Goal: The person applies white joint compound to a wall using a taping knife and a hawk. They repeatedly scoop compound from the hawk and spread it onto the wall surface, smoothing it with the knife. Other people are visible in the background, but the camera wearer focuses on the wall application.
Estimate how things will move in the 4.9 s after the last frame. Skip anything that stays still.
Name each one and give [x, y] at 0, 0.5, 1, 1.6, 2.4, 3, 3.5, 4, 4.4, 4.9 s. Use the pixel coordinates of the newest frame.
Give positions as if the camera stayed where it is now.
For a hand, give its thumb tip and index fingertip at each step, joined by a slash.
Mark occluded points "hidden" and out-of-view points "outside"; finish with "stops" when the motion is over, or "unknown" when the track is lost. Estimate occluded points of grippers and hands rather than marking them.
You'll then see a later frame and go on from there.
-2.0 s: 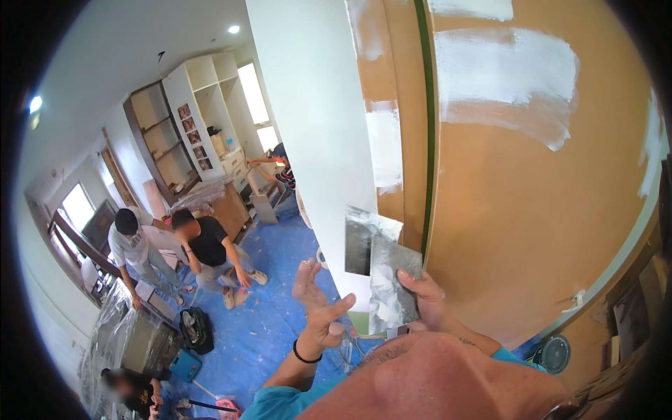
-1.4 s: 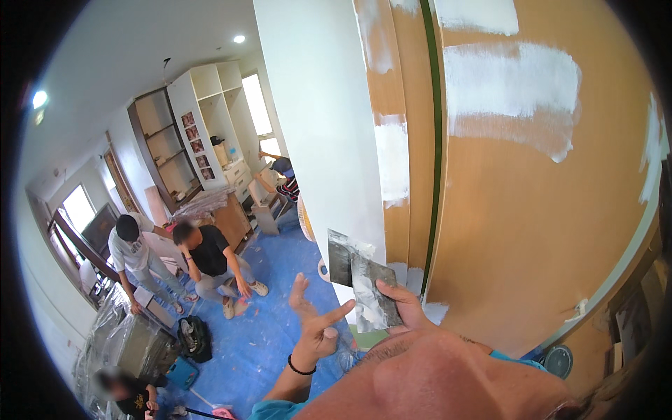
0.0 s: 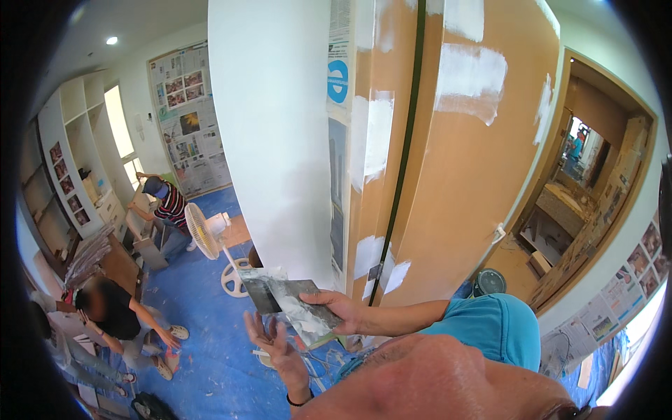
large metal putty scraper: [306, 310] [292, 312] [290, 317] [294, 320] [313, 327] [342, 284] [358, 292] [353, 287] [359, 305] [347, 330]
small metal putty scraper: [262, 289] [251, 288] [252, 292] [258, 296] [253, 341] [351, 340] [359, 343] [352, 327] [336, 313] [272, 339]
left hand: [273, 351]/[288, 319] [268, 350]/[278, 323] [242, 332]/[243, 323] [251, 336]/[250, 323] [245, 356]/[246, 349] [364, 351]/[355, 327] [370, 349]/[359, 327] [363, 331]/[354, 312] [345, 319]/[338, 300] [264, 345]/[271, 322]
right hand: [303, 294]/[290, 299] [293, 297]/[280, 301] [290, 302]/[279, 299] [290, 305]/[283, 303] [312, 317]/[306, 313] [354, 274]/[338, 272] [365, 291]/[348, 290] [363, 289]/[348, 292] [354, 308]/[336, 309] [360, 338]/[354, 341]

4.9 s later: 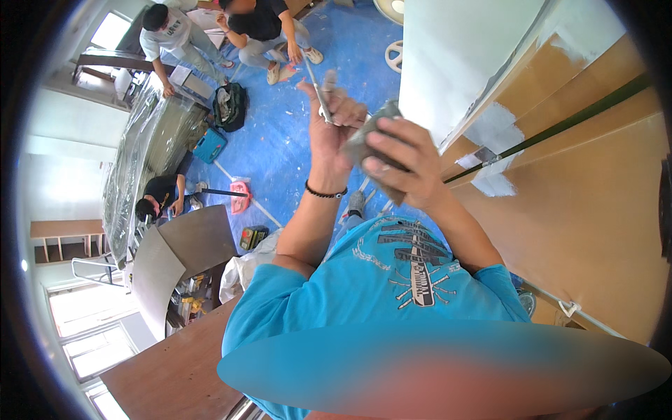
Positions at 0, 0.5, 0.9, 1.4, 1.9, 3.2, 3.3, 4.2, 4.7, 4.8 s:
large metal putty scraper: [376, 147] [357, 128] [370, 125] [367, 136] [365, 144] [369, 87] [363, 90] [356, 124] [359, 122] [353, 114]
small metal putty scraper: [317, 88] [377, 95] [355, 123] [304, 100] [338, 125] [274, 122] [272, 116] [343, 106] [342, 101] [339, 98]
left hand: [306, 87]/[333, 74] [365, 107]/[385, 99] [354, 116]/[373, 110] [290, 113]/[294, 96] [328, 152]/[336, 126] [275, 125]/[272, 110] [273, 119]/[273, 105] [342, 105]/[348, 101] [341, 91]/[344, 94] [340, 89]/[342, 92]
right hand: [380, 169]/[363, 161] [357, 161]/[336, 149] [362, 144]/[354, 120] [366, 156]/[351, 137] [359, 166]/[345, 152] [374, 88]/[376, 80] [369, 88]/[373, 81] [351, 125]/[342, 128] [366, 117]/[365, 122] [356, 109]/[362, 114]

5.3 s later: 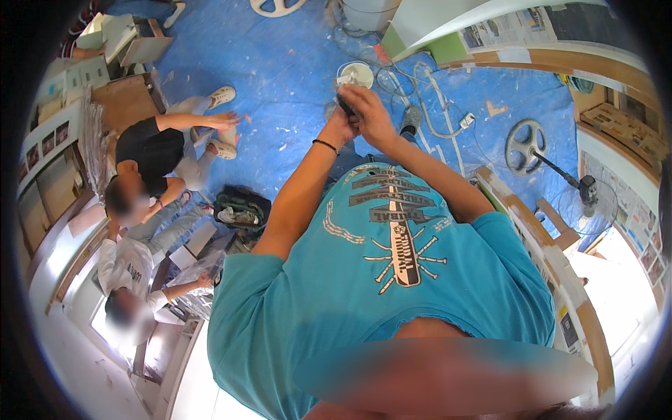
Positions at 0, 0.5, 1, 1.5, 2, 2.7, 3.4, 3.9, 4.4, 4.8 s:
large metal putty scraper: [348, 104] [379, 96] [352, 87] [359, 80] [356, 67] [350, 68] stops
small metal putty scraper: [338, 106] [345, 106] [340, 77] [347, 77] [338, 52] [334, 60] [325, 64] [332, 62] [335, 72] [334, 75]
left hand: [350, 95]/[361, 99] [339, 100]/[344, 106] [339, 82]/[344, 73] [348, 83]/[351, 71] [333, 58]/[332, 41] [334, 67]/[342, 57] [326, 71]/[330, 58] [337, 69]/[340, 58] [338, 77]/[344, 67] [337, 81]/[341, 69]
right hand: [358, 110]/[344, 90] [379, 101]/[375, 83] [367, 108]/[358, 83] [366, 91]/[360, 64] [361, 77]/[357, 50] [354, 81]/[350, 58] [340, 79]/[339, 58] [344, 72]/[345, 53] [355, 80]/[352, 59] [355, 83]/[352, 62]

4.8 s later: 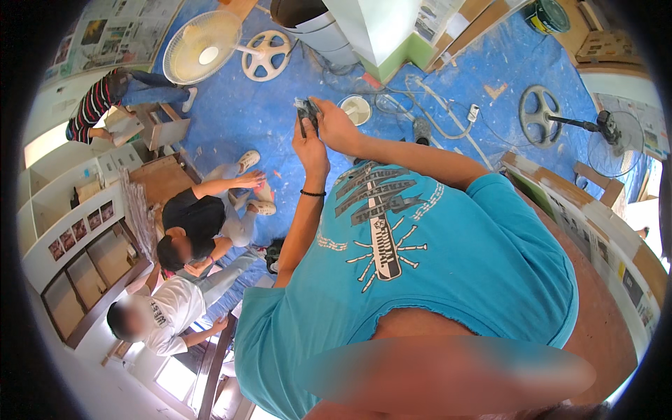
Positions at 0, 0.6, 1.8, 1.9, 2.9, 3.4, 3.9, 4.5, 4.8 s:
large metal putty scraper: [312, 109] [330, 97] [331, 109] [332, 108] [315, 103] [316, 107] [327, 93] [321, 97] [319, 123]
small metal putty scraper: [302, 114] [299, 116] [291, 121] [290, 121] [308, 110] [311, 116] [317, 115] [290, 116] [304, 111]
left hand: [305, 119]/[307, 108] [294, 119]/[295, 108] [299, 122]/[305, 117] [293, 122]/[300, 116] [313, 111]/[311, 100] [314, 116]/[313, 107] [315, 117]/[311, 108] [273, 116]/[277, 110] [304, 105]/[320, 109]
right hand: [319, 115]/[313, 99] [328, 103]/[322, 86] [331, 114]/[323, 94] [332, 115]/[323, 96] [322, 120]/[309, 97] [322, 120]/[312, 97] [329, 100]/[321, 80] [332, 108]/[312, 90] [327, 148]/[299, 146]

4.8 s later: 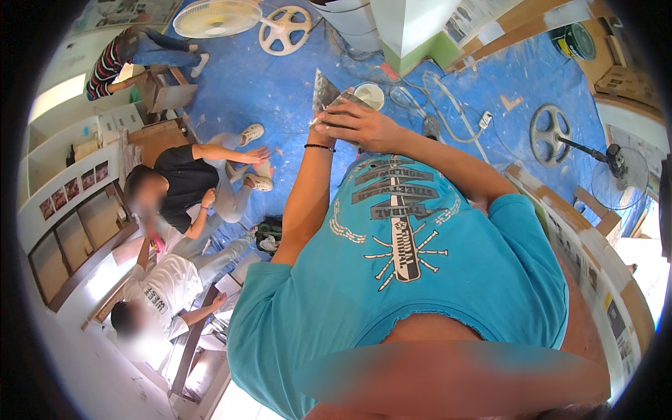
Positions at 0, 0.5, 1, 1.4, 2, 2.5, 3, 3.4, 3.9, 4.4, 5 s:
large metal putty scraper: [344, 106] [348, 93] [374, 105] [395, 121] [397, 113] [401, 107] [400, 98] [398, 96] [394, 98] [383, 98] [389, 82]
small metal putty scraper: [324, 91] [340, 102] [326, 124] [370, 125] [358, 104] [337, 105] [333, 108] [342, 97] [357, 99] [347, 100] [326, 107]
left hand: [325, 86]/[341, 92] [336, 89]/[349, 102] [310, 118]/[317, 117] [387, 131]/[390, 119] [355, 102]/[355, 99] [328, 99]/[331, 98] [339, 110]/[335, 88] [347, 109]/[352, 87] [363, 101]/[366, 89] [352, 99]/[351, 94] [322, 96]/[314, 80]
right hand: [347, 132]/[321, 126] [360, 106]/[342, 79] [380, 94]/[378, 93] [378, 113]/[373, 120] [389, 114]/[381, 126] [401, 94]/[394, 98] [407, 74]/[383, 67] [405, 74]/[383, 69] [399, 75]/[376, 74] [390, 74]/[366, 73] [397, 66]/[385, 62]

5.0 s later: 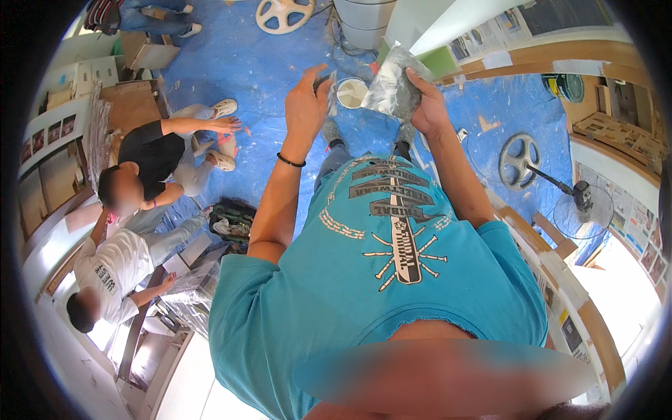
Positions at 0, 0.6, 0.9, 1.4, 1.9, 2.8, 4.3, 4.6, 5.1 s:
large metal putty scraper: [397, 83] [416, 44] [392, 55] [384, 71] [387, 92] [412, 98] [418, 89] [401, 97] [346, 91]
small metal putty scraper: [328, 93] [376, 80] [363, 81] [351, 67] [399, 127] [350, 102] [324, 89] [320, 92] [331, 65]
left hand: [327, 81]/[323, 63] [380, 103]/[380, 72] [381, 96]/[371, 63] [363, 74]/[361, 46] [397, 138]/[416, 126] [356, 106]/[365, 94] [318, 81]/[309, 77] [305, 79]/[309, 80] [336, 67]/[359, 70]
right hand: [410, 70]/[398, 63] [434, 44]/[420, 44] [410, 46]/[395, 48] [385, 59]/[369, 61] [364, 93]/[352, 92] [408, 72]/[376, 79] [420, 88]/[421, 74] [398, 101]/[389, 83] [342, 115]/[326, 90]

